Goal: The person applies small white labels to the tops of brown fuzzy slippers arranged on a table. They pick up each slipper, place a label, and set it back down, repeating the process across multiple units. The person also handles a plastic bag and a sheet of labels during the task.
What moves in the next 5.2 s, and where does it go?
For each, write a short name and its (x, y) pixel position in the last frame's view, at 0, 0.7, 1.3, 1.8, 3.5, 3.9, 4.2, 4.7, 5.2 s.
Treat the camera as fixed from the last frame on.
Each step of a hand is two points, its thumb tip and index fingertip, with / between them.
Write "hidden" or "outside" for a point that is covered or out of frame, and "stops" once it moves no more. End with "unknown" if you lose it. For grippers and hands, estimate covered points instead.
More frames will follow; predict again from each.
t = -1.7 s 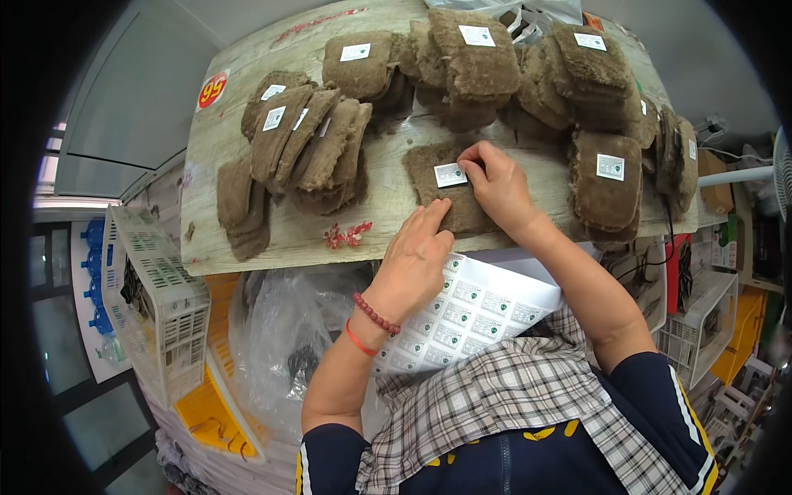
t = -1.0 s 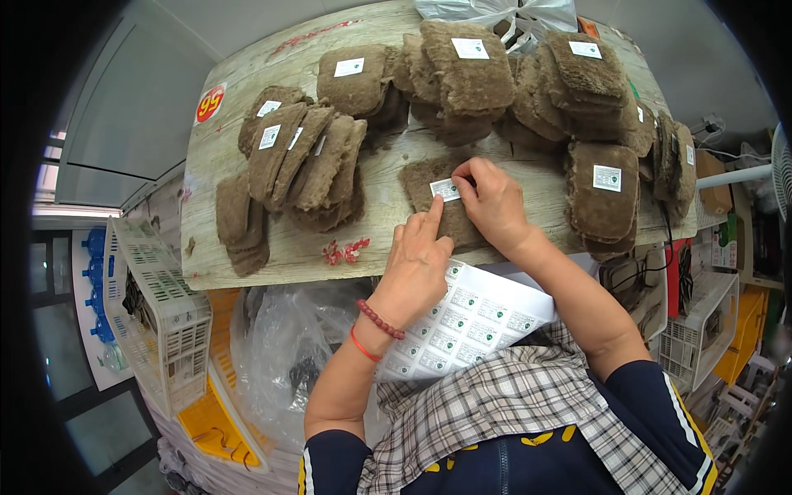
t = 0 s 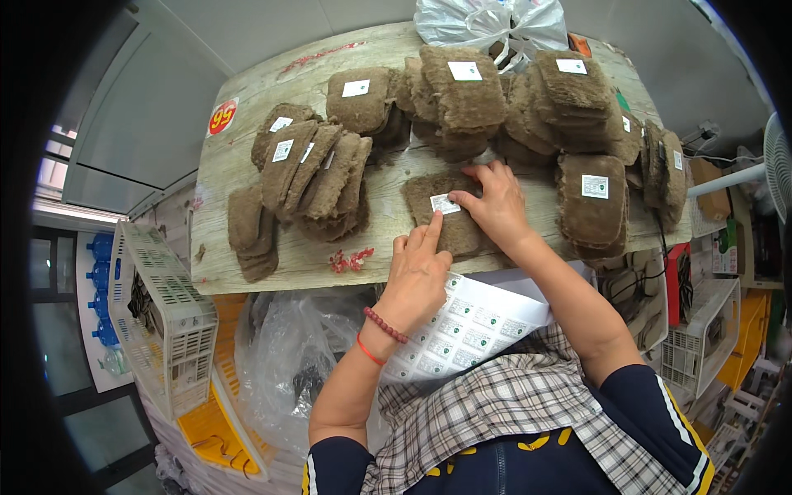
sheet of white labels: (465, 327) (458, 323) (440, 332) (444, 320) (463, 331) (464, 335) (460, 332) (458, 321) (446, 307)
brown fuzzy slipper piece: (447, 213) (572, 177) (570, 198) (570, 198) (570, 198) (570, 198) (570, 198) (570, 198) hidden
brown fuzzy slipper piece: hidden (435, 222) (435, 222) (435, 222) (434, 213) (433, 213) (433, 213) (444, 218) (567, 198)
small white label: (445, 203) (576, 168) (567, 184) stops
small white label: hidden hidden (420, 366) (424, 390) (432, 201) (431, 203) (426, 201) (438, 209) (569, 209)
left hand: (442, 274)/(439, 270) (395, 330)/(400, 319) (391, 337)/(395, 330) (403, 317)/(401, 311) (432, 270)/(432, 270) (430, 269)/(429, 271) (432, 270)/(431, 272) (424, 282)/(425, 280) (324, 261)/(323, 264)
right hand: (458, 193)/(470, 172) (601, 161)/(610, 145) (444, 349)/(445, 348) (444, 356)/(445, 363) (450, 192)/(454, 191) (448, 195)/(447, 182) (449, 204)/(439, 186) (451, 197)/(465, 182) (563, 204)/(578, 174)

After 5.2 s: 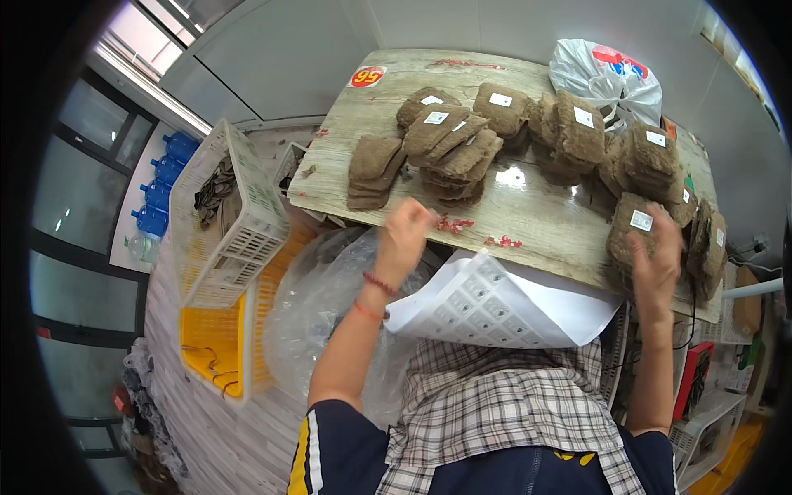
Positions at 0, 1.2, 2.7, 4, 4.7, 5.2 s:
sheet of white labels: (497, 303) (497, 303) (495, 325) (499, 343) stops
brown fuzzy slipper piece: hidden (637, 220) (627, 234) stops
brown fuzzy slipper piece: (636, 230) (594, 221) stops
brown fuzzy slipper piece: (374, 158) (534, 216) (539, 210) (531, 206) stops
small white label: (641, 220) hidden (590, 214) stops
small white label: hidden hidden (513, 292) (532, 209) stops
left hand: (429, 219)/(425, 222) (525, 254)/(538, 244) (488, 278)/(504, 294) (518, 256)/(513, 252) stops
right hand: (631, 236)/(648, 214) (607, 229)/(617, 219) (529, 303)/(535, 298) (548, 203)/(548, 205) stops

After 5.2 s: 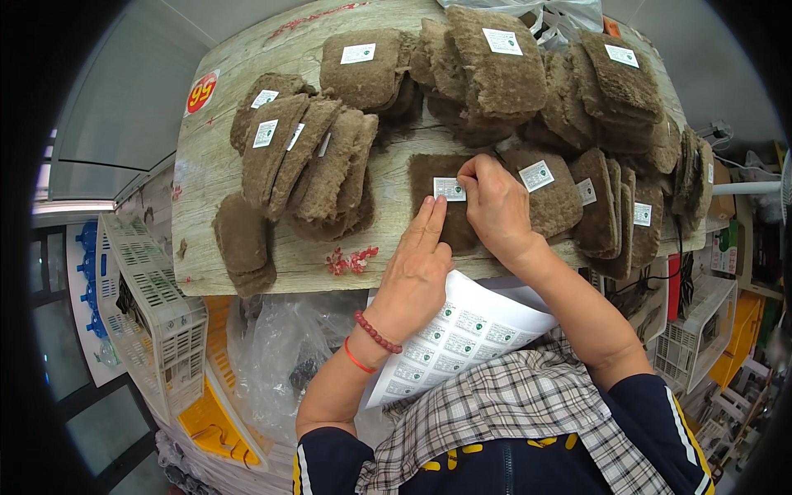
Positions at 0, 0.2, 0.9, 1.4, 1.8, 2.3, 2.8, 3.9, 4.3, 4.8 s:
sheet of white labels: (458, 334) (458, 332) (456, 334) (458, 341) (475, 378) (469, 442) (493, 456) outside (125, 425) (136, 346)
brown fuzzy slipper piece: (445, 200) (445, 200) (445, 201) (447, 200) (444, 196) (440, 197) (475, 190) (534, 194) stops
small white label: (449, 189) (450, 189) (447, 189) (448, 188) (442, 183) (438, 181) (472, 180) (531, 183) stops
left hand: (447, 261)/(436, 263) (447, 260)/(436, 263) (444, 259)/(435, 262) (447, 259)/(437, 261) (441, 280)/(434, 279) (412, 351)/(411, 360) (407, 382)/(411, 392) outside outside/(175, 494) (155, 395)/(157, 390)
right hand: (465, 176)/(470, 175) (465, 178)/(469, 176) (463, 182)/(465, 170) (467, 193)/(467, 170) (457, 191)/(461, 180) (455, 195)/(473, 163) (494, 193)/(508, 147) (528, 423)/(532, 418) (539, 302)/(525, 272) (570, 319)/(562, 308)

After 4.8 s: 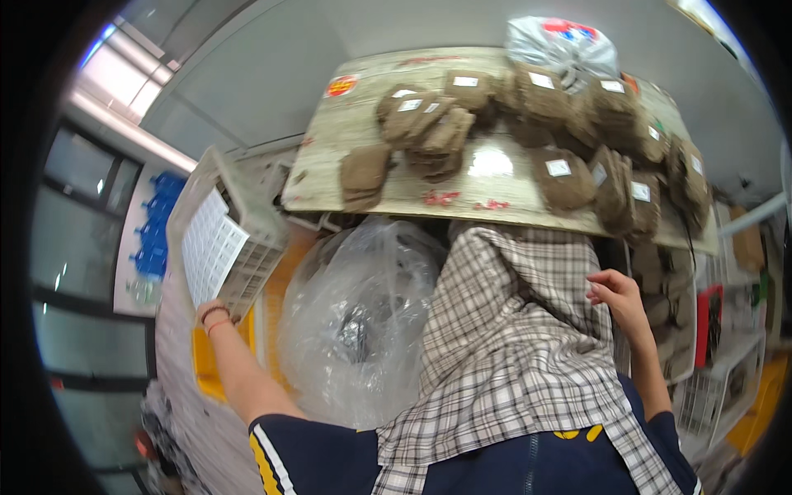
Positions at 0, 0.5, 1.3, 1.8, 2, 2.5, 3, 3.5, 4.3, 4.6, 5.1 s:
sheet of white labels: (210, 247) (228, 240) stops
brown fuzzy slipper piece: (563, 178) (563, 178) (563, 178) (563, 178) (563, 178) (563, 178) (563, 178) (563, 178) (550, 177) (544, 168) hidden
small stack of unlabeled brown fuzzy pieces: (364, 176) (364, 176) (413, 305) (353, 342) (356, 350) hidden hidden hidden hidden hidden hidden
stack of labeled brown fuzzy pieces: (618, 192) (618, 192) (618, 192) (618, 192) (618, 192) (618, 192) (618, 192) (618, 192) (578, 177) (570, 175) (563, 169)
left hand: (199, 302)/(201, 301) (249, 248)/(253, 249) (397, 299)/(403, 295) (337, 356)/(332, 351) (353, 366)/(346, 358) (366, 326)/(362, 325) (301, 372)/(306, 383) (545, 192)/(516, 160) (566, 210)/(536, 170) (557, 176)/(541, 163) (568, 174)/(552, 161)
right hand: (594, 286)/(588, 279) (589, 296)/(585, 292) (574, 292)/(569, 290) (575, 295)/(571, 293) (576, 299)/(573, 296) (571, 299)/(567, 295) (573, 301)/(570, 296) (636, 232)/(644, 220) (574, 195)/(593, 178) (578, 182)/(579, 177) (578, 176)/(563, 172)

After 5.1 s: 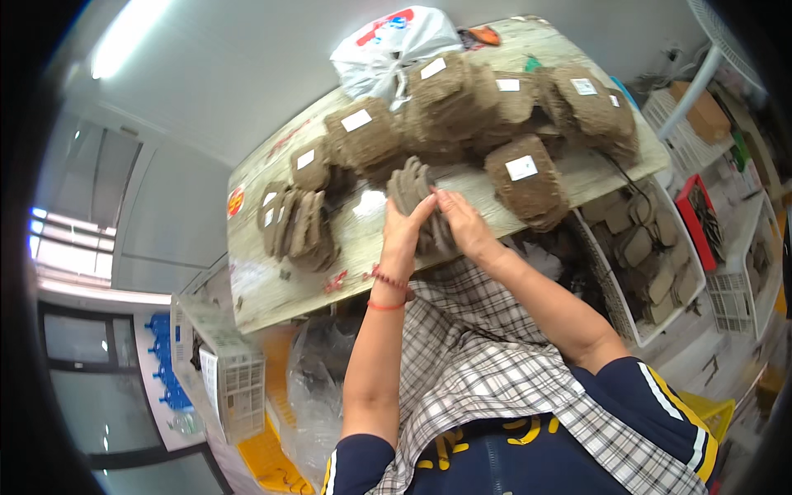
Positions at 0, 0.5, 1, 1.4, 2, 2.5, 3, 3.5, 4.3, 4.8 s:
stack of labeled brown fuzzy pieces: (417, 203) (423, 208) (420, 206) (431, 215) (437, 213) (437, 212) (434, 213) (431, 213) (430, 208) (432, 206)
short stack of labeled brown fuzzy pieces: (527, 182) (524, 179) (500, 188) (460, 206) (466, 206) (466, 203) hidden hidden hidden hidden
left hand: (430, 199)/(416, 188) (433, 213)/(391, 192) (433, 210)/(393, 192) (404, 210)/(400, 198) (399, 212)/(398, 204) (404, 214)/(399, 204) (408, 212)/(402, 202) (410, 213)/(403, 202) (413, 210)/(409, 200) (416, 216)/(415, 204)
right hand: (441, 194)/(434, 190) (527, 182)/(556, 164) (497, 195)/(530, 178) (469, 187)/(479, 174) (464, 195)/(477, 173) (461, 203)/(477, 159) (462, 204)/(443, 185) (450, 207)/(435, 177) (427, 223)/(429, 193) (426, 225)/(440, 161)

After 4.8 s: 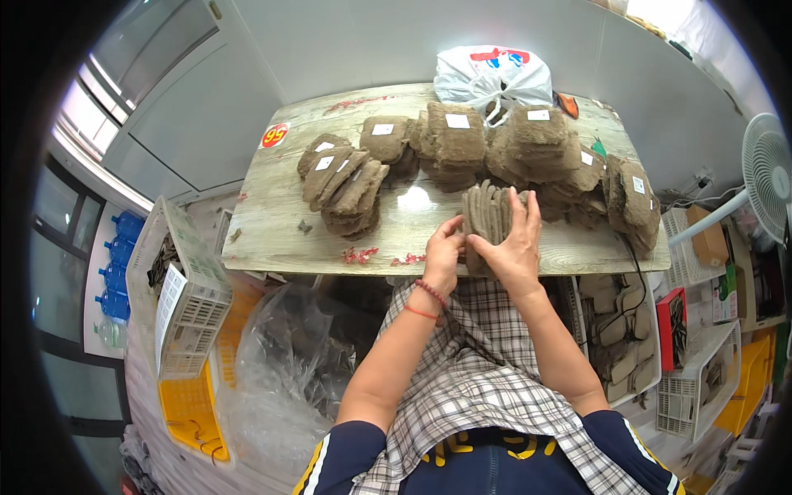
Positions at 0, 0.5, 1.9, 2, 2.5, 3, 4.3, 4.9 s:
stack of labeled brown fuzzy pieces: (490, 223) (471, 220) (248, 223) stops
left hand: (466, 226)/(464, 216) (461, 221)/(455, 209) (239, 221)/(240, 217) (234, 216)/(232, 214) (219, 197)/(201, 197) (340, 177)/(326, 163) (326, 183)/(326, 160) (337, 186)/(323, 160)
right hand: (478, 237)/(516, 189) (496, 233)/(519, 186) (281, 227)/(291, 219) (283, 238)/(292, 225) (346, 268)/(343, 255) (383, 208)/(383, 200) (371, 195)/(379, 187) (343, 203)/(363, 178)

